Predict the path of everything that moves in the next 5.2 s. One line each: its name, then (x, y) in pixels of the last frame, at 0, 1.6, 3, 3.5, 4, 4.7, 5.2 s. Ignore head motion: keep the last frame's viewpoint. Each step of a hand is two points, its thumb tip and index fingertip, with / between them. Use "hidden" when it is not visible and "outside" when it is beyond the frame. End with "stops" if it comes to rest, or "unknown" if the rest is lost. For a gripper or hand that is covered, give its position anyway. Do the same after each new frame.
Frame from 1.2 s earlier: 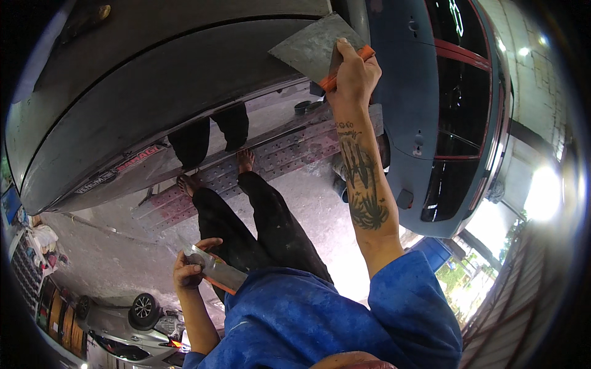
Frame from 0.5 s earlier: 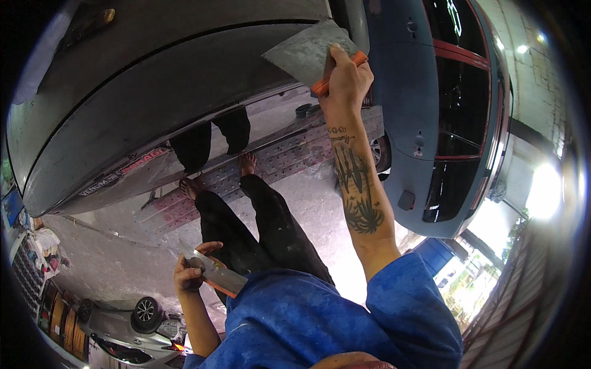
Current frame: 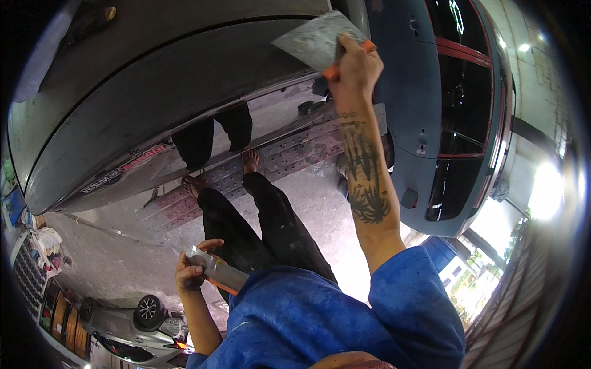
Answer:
metal putty spreader with orange grip: (323, 43) (368, 21) outside outside outside outside outside
orange-grip metal spreader with yellow dab: (219, 271) (219, 276) (220, 274) (208, 280) (202, 280) (197, 284) (196, 279)
left hand: (199, 272)/(212, 246) (202, 278)/(215, 255) (204, 279)/(215, 253) (194, 288)/(205, 259) (187, 288)/(198, 262) stops
right hand: (347, 35)/(350, 37) outside/(386, 8) outside outside outside outside outside

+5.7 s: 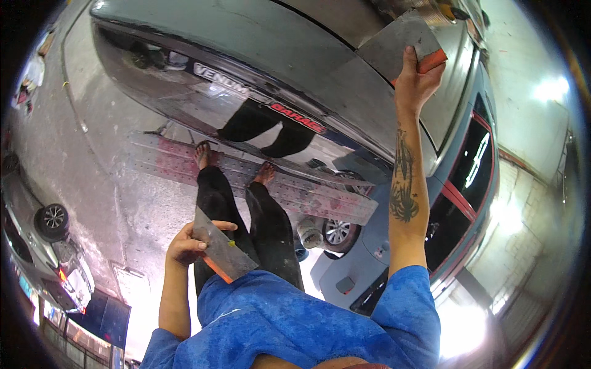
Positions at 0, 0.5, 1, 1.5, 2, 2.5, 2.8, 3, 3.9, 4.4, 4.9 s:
metal putty spreader with orange grip: (402, 48) outside outside outside outside outside outside outside outside outside (315, 5)
orange-grip metal spreader with yellow dab: (222, 249) (184, 241) (145, 233) (137, 226) (143, 222) (147, 219) (146, 222) (145, 218) (138, 216) (137, 217) (120, 220)
left hand: (204, 249)/(225, 227) (167, 244)/(189, 220) (130, 239)/(147, 214) (123, 232)/(141, 206) (128, 228)/(145, 205) (132, 226)/(147, 203) (132, 229)/(146, 205) (132, 225)/(145, 202) (125, 224)/(138, 200) (125, 224)/(137, 201) (106, 222)/(119, 194)
right hand: (409, 48)/(426, 49) outside outside outside unknown

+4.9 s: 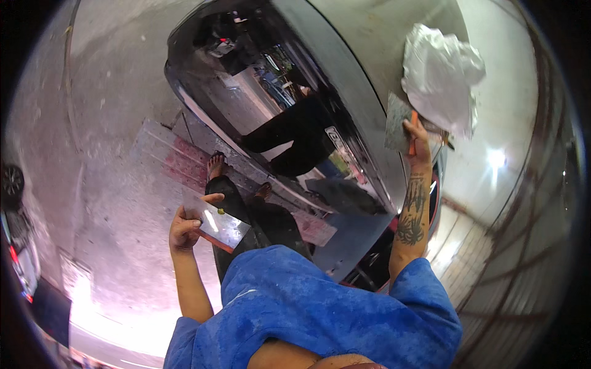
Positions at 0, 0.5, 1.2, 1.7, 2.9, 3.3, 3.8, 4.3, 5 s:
metal putty spreader with orange grip: (400, 125) (407, 181) (402, 177) (403, 182) (386, 126) (376, 104) (362, 82) (391, 159) (404, 221)
orange-grip metal spreader with yellow dab: (217, 224) (224, 226) (229, 235) (228, 233) (205, 240) (200, 242) (199, 243) (183, 245) (251, 224)
left hand: (199, 225)/(210, 197) (212, 227)/(223, 197) (217, 234)/(226, 205) (217, 234)/(227, 207) (190, 245)/(198, 211) (186, 248)/(192, 212) (182, 250)/(188, 215) (171, 251)/(172, 216) (243, 227)/(254, 187)
right hand: (407, 120)/(403, 113) (409, 185)/(411, 177) (399, 181)/(398, 166) (395, 182)/(394, 167) (378, 127)/(377, 112) (363, 97)/(367, 93) (351, 79)/(351, 74) (368, 31)/(363, 17) (411, 224)/(409, 220)

